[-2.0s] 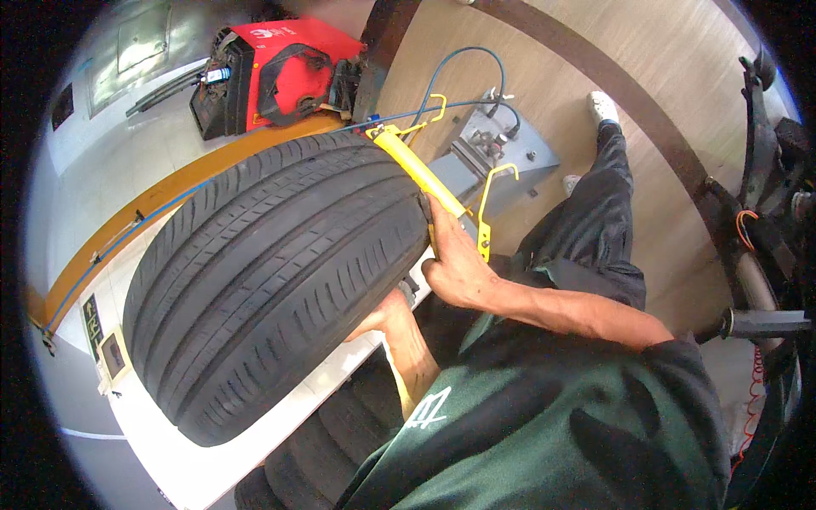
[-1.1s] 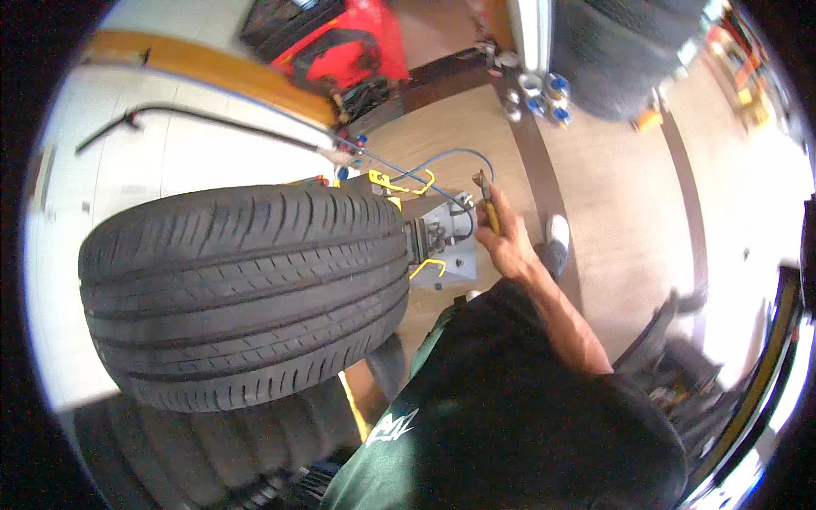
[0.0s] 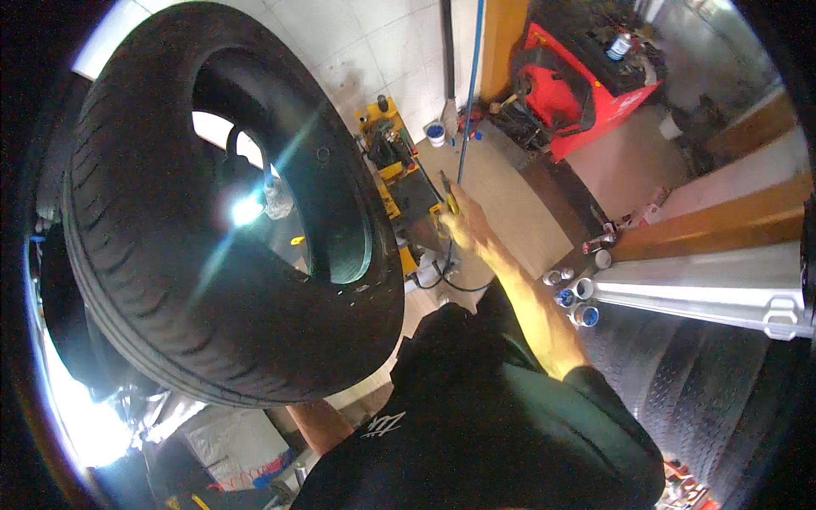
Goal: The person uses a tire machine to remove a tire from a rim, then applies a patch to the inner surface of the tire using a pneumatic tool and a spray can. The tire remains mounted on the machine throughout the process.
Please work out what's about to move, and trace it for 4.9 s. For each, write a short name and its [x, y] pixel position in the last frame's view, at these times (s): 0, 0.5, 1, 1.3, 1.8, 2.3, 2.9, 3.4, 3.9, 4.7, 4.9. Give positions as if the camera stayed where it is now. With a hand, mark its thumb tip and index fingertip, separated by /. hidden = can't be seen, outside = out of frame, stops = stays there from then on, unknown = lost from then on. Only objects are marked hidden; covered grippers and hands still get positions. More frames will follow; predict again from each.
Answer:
black car tire: hidden hidden hidden hidden hidden hidden hidden hidden [305, 349] [303, 325] [268, 237]
yellow-handled pliers: [449, 195] [401, 138] hidden hidden hidden hidden hidden hidden hidden hidden hidden
right hand: [445, 217]/[444, 182] [407, 144]/[406, 143] [408, 144]/[413, 145] [411, 147]/[416, 147] [422, 149]/[422, 146] [428, 218]/[422, 212] [420, 217]/[412, 202] [352, 105]/[347, 106] [322, 110]/[321, 119] [288, 70]/[283, 77] [290, 68]/[288, 78]

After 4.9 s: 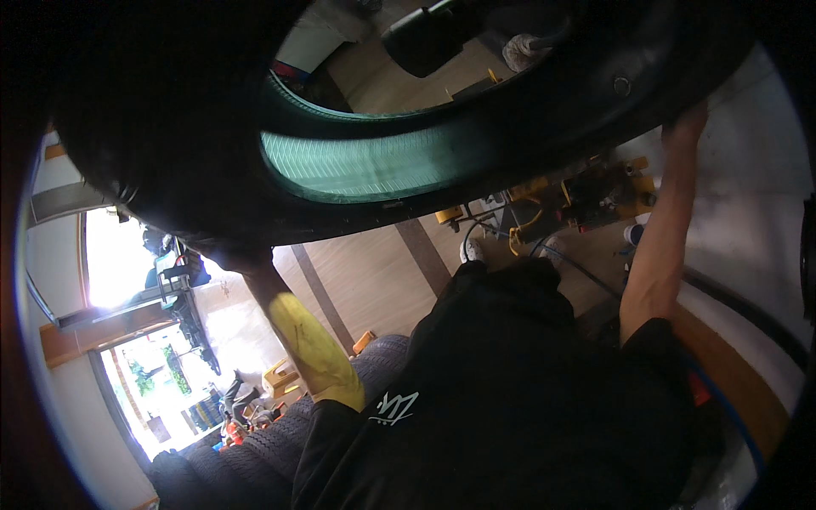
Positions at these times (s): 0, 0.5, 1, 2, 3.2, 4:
black car tire: [395, 108] [404, 100] [393, 111] [388, 109] [397, 101] [484, 70]
black gooseneck work lamp: [427, 38] [427, 38] [415, 92] [426, 99] stops
left hand: [198, 245]/[201, 207] [149, 243]/[150, 176] [170, 223]/[148, 182] [174, 230]/[140, 200] [149, 195]/[150, 155] [157, 273]/[166, 230]
right hand: [698, 84]/[687, 76] [515, 22]/[489, 20] [421, 54]/[423, 53] [445, 130]/[447, 136] [408, 155]/[428, 150] [624, 193]/[625, 188]

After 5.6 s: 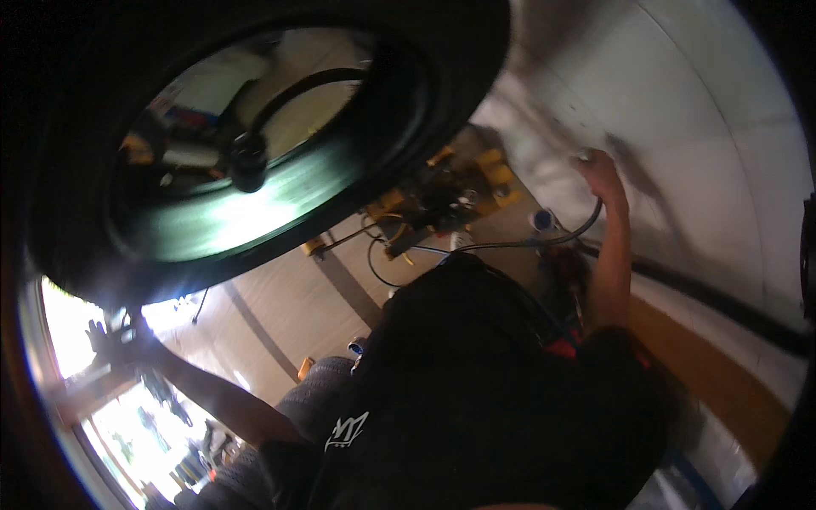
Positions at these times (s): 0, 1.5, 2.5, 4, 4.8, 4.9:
pneumatic grinder with black sleeve: hidden [549, 188] [293, 493] [211, 397] [274, 440] [271, 447]
blue air hose with metal coupler: [542, 242] [517, 229] [350, 430] [356, 436] [293, 459] [296, 445]
left hand: [122, 299]/[99, 311] [364, 307]/[370, 309] [323, 306]/[350, 284] [157, 428]/[150, 398] [258, 449]/[255, 434] [262, 458]/[257, 443]

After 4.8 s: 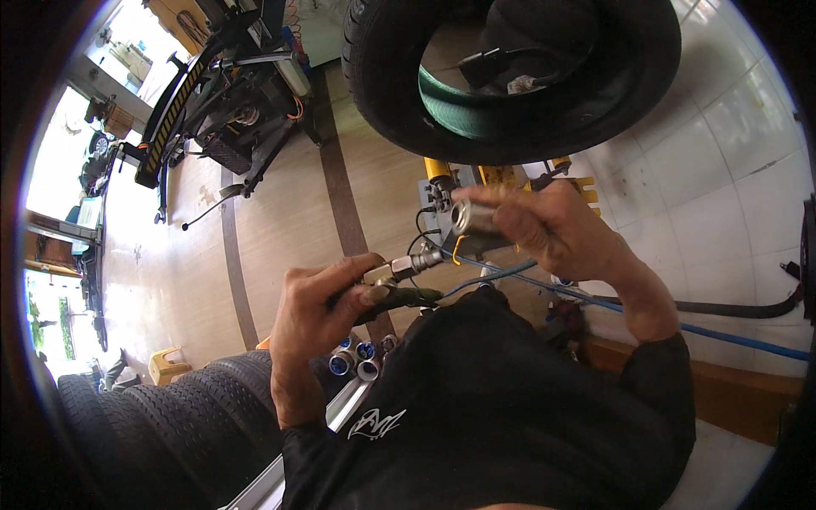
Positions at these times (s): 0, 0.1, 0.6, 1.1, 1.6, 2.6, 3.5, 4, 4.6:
black car tire: [510, 64] [510, 64] [510, 64] [510, 64] [510, 64] [510, 64] [510, 64] [478, 55] [470, 62]
pneumatic grinder with black sleeve: [389, 296] [388, 300] [386, 311] [366, 301] [493, 243] [593, 97] [482, 133] [473, 127] [473, 127]
blue air hose with metal coupler: [504, 273] [472, 281] [486, 294] [468, 304] [620, 168] [722, 175] [634, 136] [595, 122] [595, 122]
left hand: [378, 285]/[379, 264] [386, 298]/[386, 273] [389, 321]/[386, 293] [393, 331]/[371, 317] [500, 246]/[482, 231] [572, 109]/[568, 105] [519, 147]/[523, 133] outside [293, 6]/outside
right hand: [495, 233]/[467, 200] [489, 271]/[463, 228] [497, 331]/[480, 265] [476, 329]/[492, 288] [521, 215]/[513, 171] [739, 128]/[746, 142] [617, 109]/[613, 99] [581, 111]/[580, 106] [551, 136]/[552, 139]

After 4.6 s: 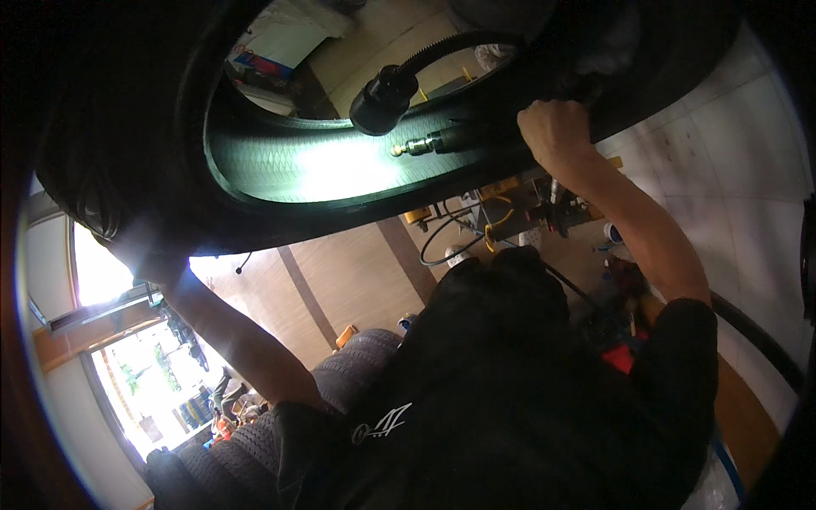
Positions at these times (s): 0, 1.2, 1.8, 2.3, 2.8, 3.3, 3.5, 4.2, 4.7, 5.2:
pneumatic grinder with black sleeve: [440, 142] [418, 142] [407, 143] [409, 140] [413, 141] [406, 144] [404, 142] [403, 148] [403, 154] [408, 149]
left hand: [155, 207]/[116, 212] [160, 220]/[122, 230] [138, 233]/[114, 223] [132, 252]/[111, 226] [148, 216]/[110, 220] [151, 211]/[110, 218] [152, 213]/[111, 221] [148, 214]/[107, 218] [144, 222]/[111, 221] [150, 211]/[111, 215]
right hand: [542, 133]/[544, 138] [432, 147]/[435, 126] [410, 156]/[416, 129] [404, 156]/[418, 132] [407, 156]/[419, 133] [404, 157]/[415, 135] [402, 158]/[415, 137] [407, 161]/[416, 142] [405, 163]/[415, 143] [410, 159]/[419, 138]

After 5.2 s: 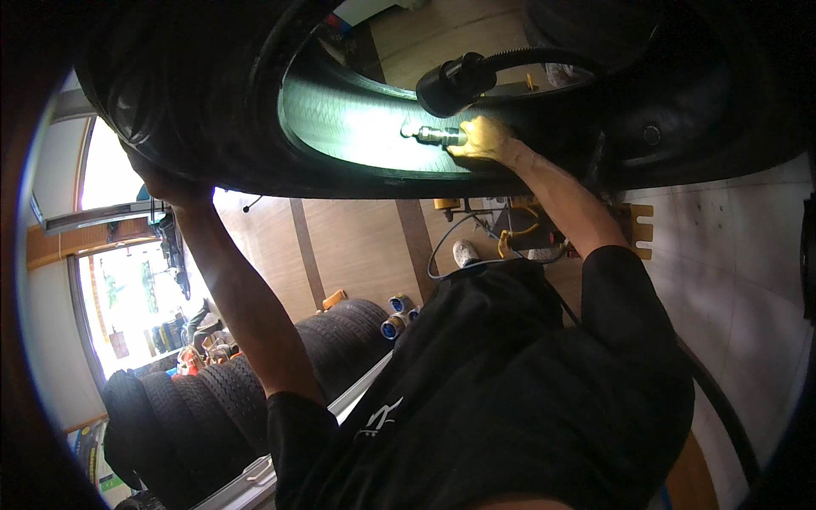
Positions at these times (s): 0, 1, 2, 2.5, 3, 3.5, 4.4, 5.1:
black car tire: [433, 74] [435, 74] [438, 70] [411, 81] [432, 82] stops
pneumatic grinder with black sleeve: [454, 136] [459, 125] [455, 136] [464, 122] [450, 124] [455, 123] [452, 121] [460, 132]
left hand: [178, 128]/[134, 123] [180, 134]/[130, 128] [193, 131]/[133, 128] [169, 159]/[142, 155] [470, 159]/[462, 133] [473, 139]/[461, 124] [470, 134]/[457, 126] [474, 139]/[465, 131]
right hand: [453, 146]/[467, 129] [455, 144]/[470, 130] [455, 151]/[467, 135] [469, 133]/[483, 117] [459, 130]/[469, 117] [466, 125]/[468, 122] [465, 127]/[469, 123] [469, 131]/[472, 125]

